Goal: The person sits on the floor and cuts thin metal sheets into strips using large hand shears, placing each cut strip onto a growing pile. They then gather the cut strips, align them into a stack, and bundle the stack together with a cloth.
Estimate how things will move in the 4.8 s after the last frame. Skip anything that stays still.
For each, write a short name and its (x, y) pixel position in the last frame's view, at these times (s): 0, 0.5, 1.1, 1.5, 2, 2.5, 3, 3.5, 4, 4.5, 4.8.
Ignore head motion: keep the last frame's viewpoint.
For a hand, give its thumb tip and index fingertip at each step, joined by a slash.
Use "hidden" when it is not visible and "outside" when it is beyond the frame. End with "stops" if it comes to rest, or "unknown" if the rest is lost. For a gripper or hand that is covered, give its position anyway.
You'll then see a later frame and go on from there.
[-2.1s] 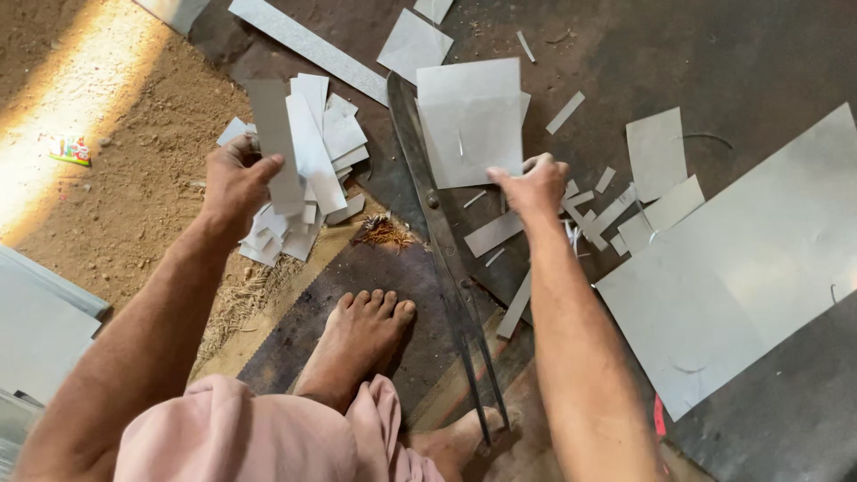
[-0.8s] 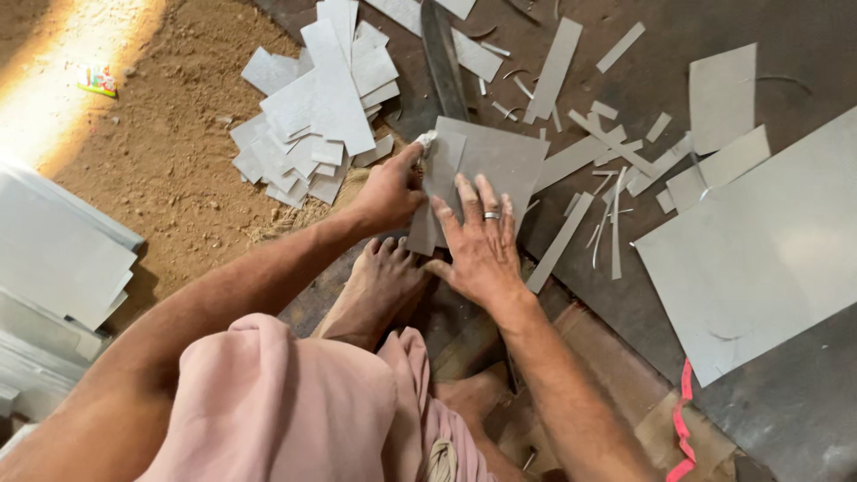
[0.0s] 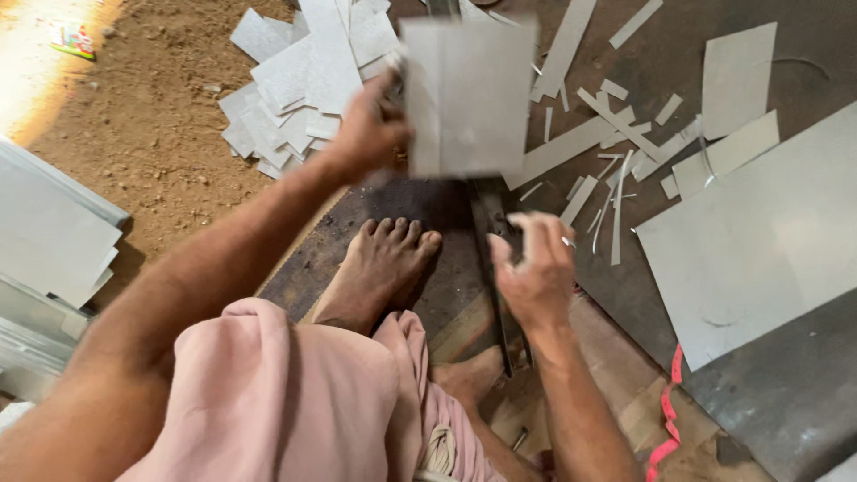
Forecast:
large metal hand shears: (493, 234) (461, 169) (489, 154) (498, 154) (486, 142) (440, 135) (440, 136) (456, 122) (491, 127) (508, 129) (514, 131)
small rectangular metal sheet: (479, 96) outside (515, 1) outside outside outside outside (545, 2) stops
metal template strip: (424, 96) (435, 58) (448, 13) outside outside outside outside outside outside (372, 18) (380, 23)
left hand: (418, 123)/(415, 49) outside (430, 2)/outside (441, 7)/outside outside outside (366, 20)/outside outside outside outside (384, 5)/outside
right hand: (493, 238)/(513, 220) (489, 344)/(486, 329) (522, 396)/(525, 392) (540, 393)/(536, 390) (505, 340)/(512, 315) (464, 313)/(467, 312) (455, 320)/(457, 330) (474, 313)/(477, 296) (519, 336)/(518, 278) (537, 341)/(533, 284) (544, 343)/(541, 289)

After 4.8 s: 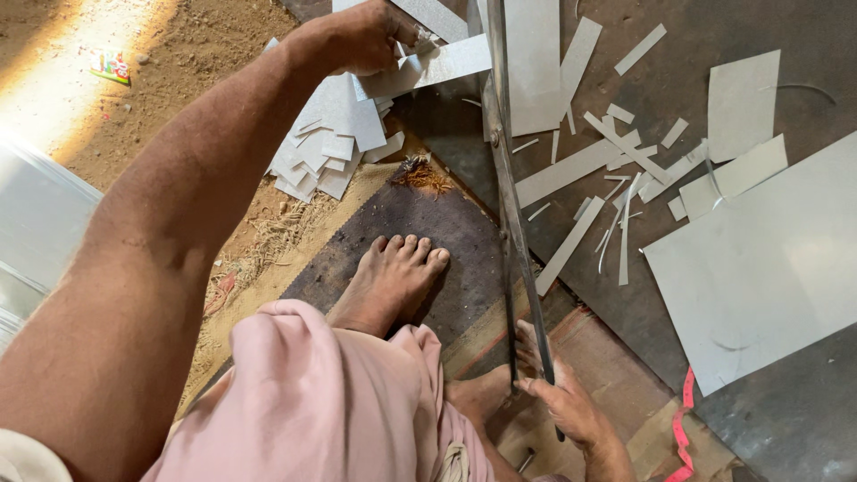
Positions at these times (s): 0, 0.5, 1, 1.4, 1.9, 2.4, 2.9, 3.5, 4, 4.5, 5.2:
large metal hand shears: (505, 181) (520, 187) (523, 192) (496, 180) (538, 10) (538, 10) (538, 10) (538, 10) (538, 10) (538, 10) (552, 175)
small rectangular metal sheet: (533, 64) (533, 64) (533, 64) (533, 64) (554, 56) (601, 102) (575, 98) (541, 131) (534, 155) (533, 150) outside
metal template strip: (386, 82) (400, 81) (405, 79) (400, 93) (410, 58) (455, 81) (516, 111) (490, 155) (490, 173) (496, 163) hidden
cut metal strip: (451, 59) (463, 64) (467, 65) (428, 31) (383, 21) (380, 42) (376, 66) (376, 66) (376, 66) (376, 66) hidden
left hand: (390, 67)/(425, 49) (395, 61)/(437, 51) (397, 65)/(436, 56) (394, 71)/(398, 47) (363, 46)/(360, 41) (361, 40)/(350, 25) (498, 121)/(504, 95) (477, 163)/(480, 89) (468, 181)/(471, 129) (466, 187)/(477, 137) outside
right hand: (523, 382)/(525, 328) (526, 368)/(525, 335) (524, 350)/(525, 351) (526, 257)/(544, 257) (545, 99)/(590, 80) (576, 107)/(610, 96) (564, 126)/(606, 107) (486, 215)/(538, 132) (485, 247)/(509, 188) (486, 242)/(505, 190) (553, 364)/(549, 348)

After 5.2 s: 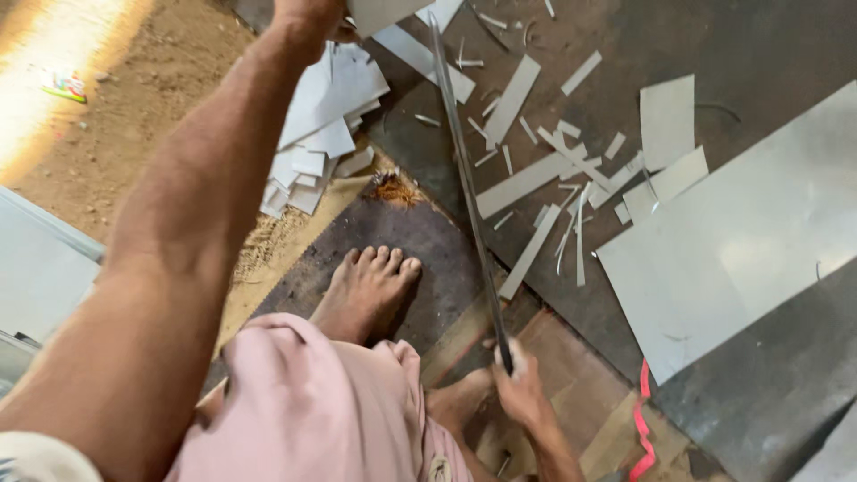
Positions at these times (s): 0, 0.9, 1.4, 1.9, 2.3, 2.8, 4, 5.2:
large metal hand shears: (467, 187) (465, 185) (462, 183) (460, 186) (456, 190) (455, 187) (456, 186) (399, 34)
small rectangular metal sheet: (388, 11) (470, 41) (458, 25) (460, 42) (459, 66) stops
metal template strip: hidden (429, 47) (417, 34) (419, 50) (419, 72) (358, 51) (346, 88) hidden
cut metal strip: hidden hidden hidden hidden hidden (393, 4) (402, 77) (315, 121)
left hand: outside (419, 56)/outside (412, 58)/outside (415, 77)/(392, 15) (414, 99)/(384, 40) (345, 45)/(366, 22) (338, 72)/(376, 70) (302, 101)/(296, 78)
right hand: (496, 362)/(492, 348) (497, 365)/(492, 353) (477, 338)/(479, 342) (476, 349)/(475, 336) (472, 330)/(471, 335) (473, 364)/(473, 351) (482, 374)/(481, 324) (481, 227)/(499, 214)

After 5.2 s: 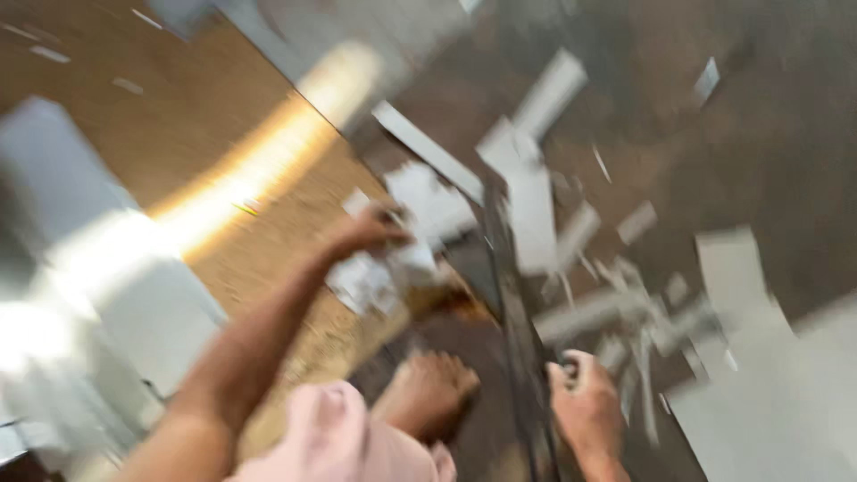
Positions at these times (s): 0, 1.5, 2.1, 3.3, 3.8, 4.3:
large metal hand shears: (512, 321) (512, 321) (512, 321) (535, 320) (538, 325) (528, 319)
small rectangular metal sheet: (533, 221) (547, 263) (535, 274) (505, 181) (520, 195) (511, 189)
metal template strip: hidden (517, 283) (508, 290) (488, 181) (507, 198) (497, 195)
cut metal strip: (415, 254) (410, 229) (410, 229) hidden hidden hidden
left hand: (409, 240)/(407, 221) (502, 305)/(508, 254) (480, 310)/(497, 260) (482, 199)/(475, 156) (496, 209)/(481, 166) (493, 211)/(487, 171)
right hand: (553, 366)/(572, 356) (504, 346)/(535, 286) (498, 354)/(520, 293) outside outside outside

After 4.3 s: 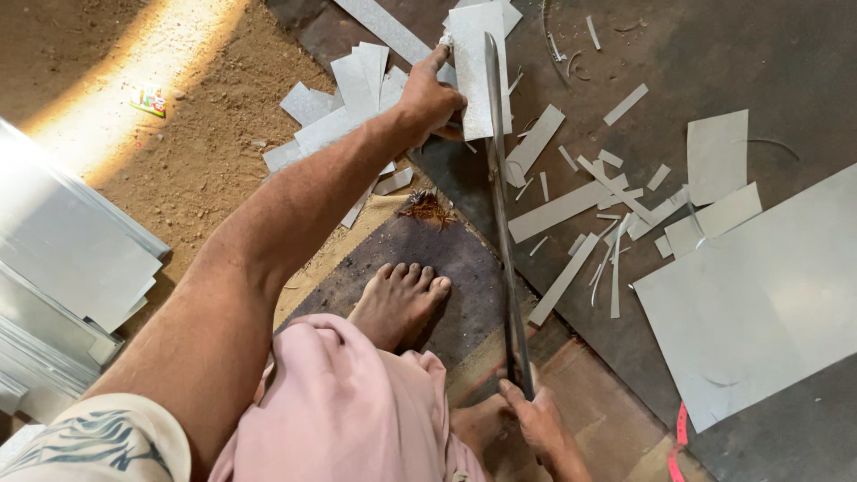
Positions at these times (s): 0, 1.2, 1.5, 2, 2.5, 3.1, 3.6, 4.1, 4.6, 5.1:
small rectangular metal sheet: (485, 70) (462, 100) (441, 61) (455, 112) (449, 115) (446, 113) (457, 131) (379, 140) hidden hidden
metal template strip: (469, 78) (418, 99) (406, 104) (401, 127) (395, 129) (393, 122) (423, 207) (467, 341) (412, 286) (412, 286)
stack of metal strips: (341, 107) (341, 107) (341, 107) (341, 107) (341, 107) (341, 107) (341, 107) (341, 107) (347, 123) (348, 123)
left hand: (463, 98)/(456, 46) (451, 119)/(445, 68) (388, 76)/(417, 61) (398, 106)/(434, 102) (398, 113)/(432, 104) (394, 107)/(428, 102) (421, 183)/(425, 169) (368, 183)/(373, 155) (344, 151)/(319, 119) (351, 166)/(344, 160)
right hand: (507, 383)/(507, 375) (500, 356)/(505, 359) (518, 407)/(518, 357) (523, 408)/(524, 354) (524, 410)/(522, 353) (507, 374)/(502, 373) (545, 315)/(563, 299) (487, 274)/(495, 262) (393, 167)/(421, 148) (387, 146)/(419, 143)

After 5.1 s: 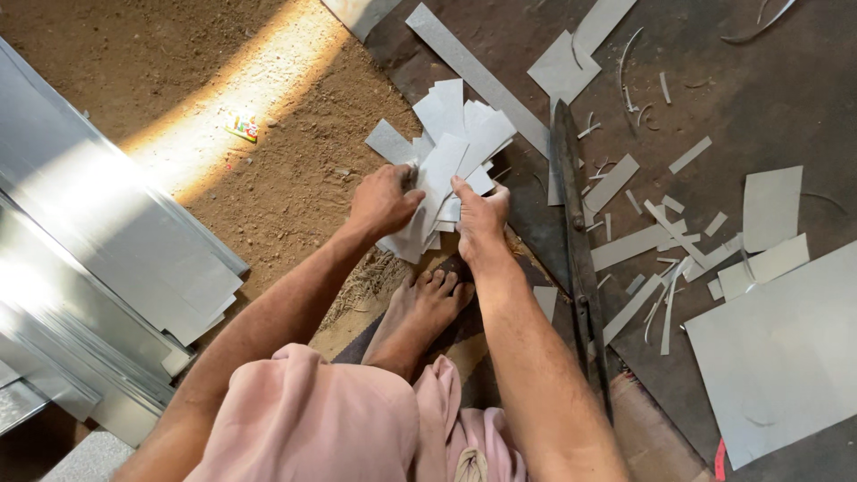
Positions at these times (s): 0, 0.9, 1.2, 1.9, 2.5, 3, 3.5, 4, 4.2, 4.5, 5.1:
stack of metal strips: (442, 163) (382, 239) (331, 256) (341, 150) (423, 165) (411, 180) (414, 182) (420, 187) (407, 189) (410, 180) (412, 184)
cut metal strip: hidden hidden hidden (466, 151) (537, 137) stops
cut metal strip: hidden hidden hidden hidden (497, 150) (515, 133) stops
cut metal strip: hidden hidden hidden hidden hidden (458, 140) (500, 121) (500, 121) (500, 121) (500, 121) hidden
pair of metal strips: hidden hidden hidden hidden hidden hidden (454, 135) (434, 128) (459, 135) (489, 130) (512, 130)
left hand: (417, 194)/(408, 187) (380, 205)/(414, 207) (339, 214)/(375, 202) (353, 144)/(393, 119) (431, 167)/(463, 159) (436, 189)/(441, 190) (441, 199)/(448, 189) (446, 213)/(449, 205) (440, 205)/(444, 199) (432, 200)/(443, 187) (439, 202)/(447, 183)
right hand: (457, 178)/(482, 176) (419, 221)/(423, 192) (396, 214)/(424, 188) (482, 177)/(490, 157) (523, 185)/(524, 179) (467, 177)/(474, 173) (473, 180)/(484, 170) (443, 185)/(477, 159) (456, 178)/(475, 160) (494, 168)/(490, 163) (455, 181)/(466, 168)

